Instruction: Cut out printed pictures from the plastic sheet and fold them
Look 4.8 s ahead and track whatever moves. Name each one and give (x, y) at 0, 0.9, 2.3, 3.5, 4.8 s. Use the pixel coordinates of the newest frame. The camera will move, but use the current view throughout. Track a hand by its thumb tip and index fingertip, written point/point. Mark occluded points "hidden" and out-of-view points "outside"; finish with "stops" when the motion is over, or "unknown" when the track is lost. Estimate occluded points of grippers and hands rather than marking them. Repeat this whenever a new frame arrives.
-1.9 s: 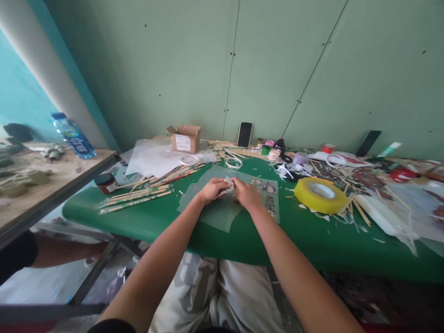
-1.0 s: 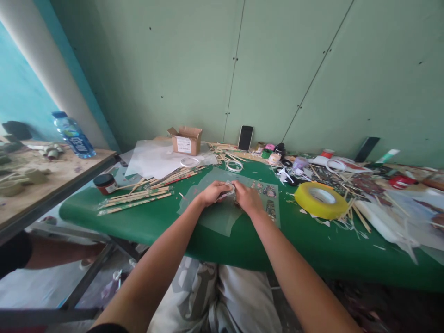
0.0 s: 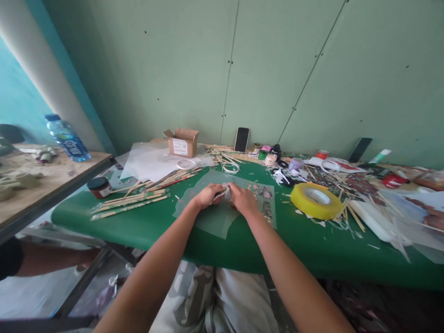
right hand: (227, 193)/(227, 187) (228, 193)/(228, 186) (242, 184)/(243, 183) (229, 189)/(230, 191) (234, 188)/(233, 192)

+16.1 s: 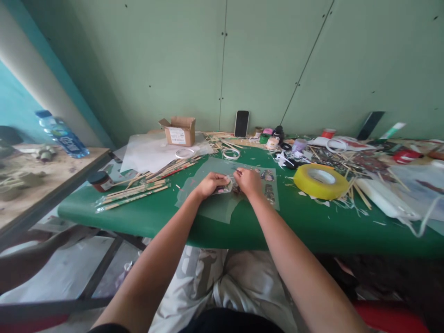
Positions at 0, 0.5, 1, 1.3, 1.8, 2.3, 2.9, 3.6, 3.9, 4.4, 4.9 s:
small printed plastic picture cutout: (225, 184) (228, 172) (217, 167) (213, 165) (214, 166) (215, 166) (217, 168) (218, 170) (219, 170) (223, 173) (226, 175)
left hand: (231, 179)/(230, 183) (225, 170)/(227, 170) (226, 171)/(228, 174) (221, 167)/(224, 169) (222, 168)/(225, 169) (223, 170)/(226, 171) (225, 173)/(229, 174) (226, 175)/(230, 177) (228, 176)/(232, 178) (230, 180)/(233, 183) (233, 184)/(235, 189)
right hand: (231, 173)/(234, 172) (239, 167)/(239, 176) (229, 175)/(232, 176) (225, 179)/(228, 176) (226, 179)/(229, 174) (227, 180)/(231, 177) (227, 179)/(230, 175) (224, 183)/(227, 177) (225, 181)/(228, 177) (226, 179)/(229, 175) (226, 176)/(230, 176)

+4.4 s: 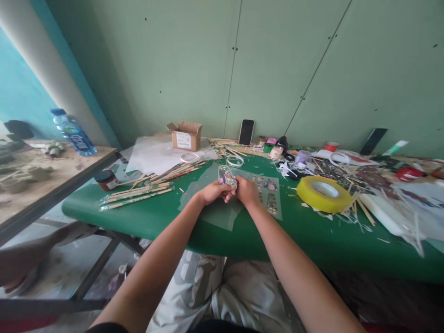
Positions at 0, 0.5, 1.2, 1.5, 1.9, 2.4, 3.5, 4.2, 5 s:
small printed plastic picture cutout: (228, 179) (230, 181) (231, 182) (231, 181) (224, 176) (231, 184) (221, 183) stops
right hand: (230, 185)/(233, 181) (230, 182)/(234, 182) (229, 175)/(232, 175) (234, 170)/(237, 168) (241, 168)/(241, 171) (235, 173)/(238, 180) (227, 181)/(226, 182) (224, 182)/(224, 179) (226, 180)/(228, 177)

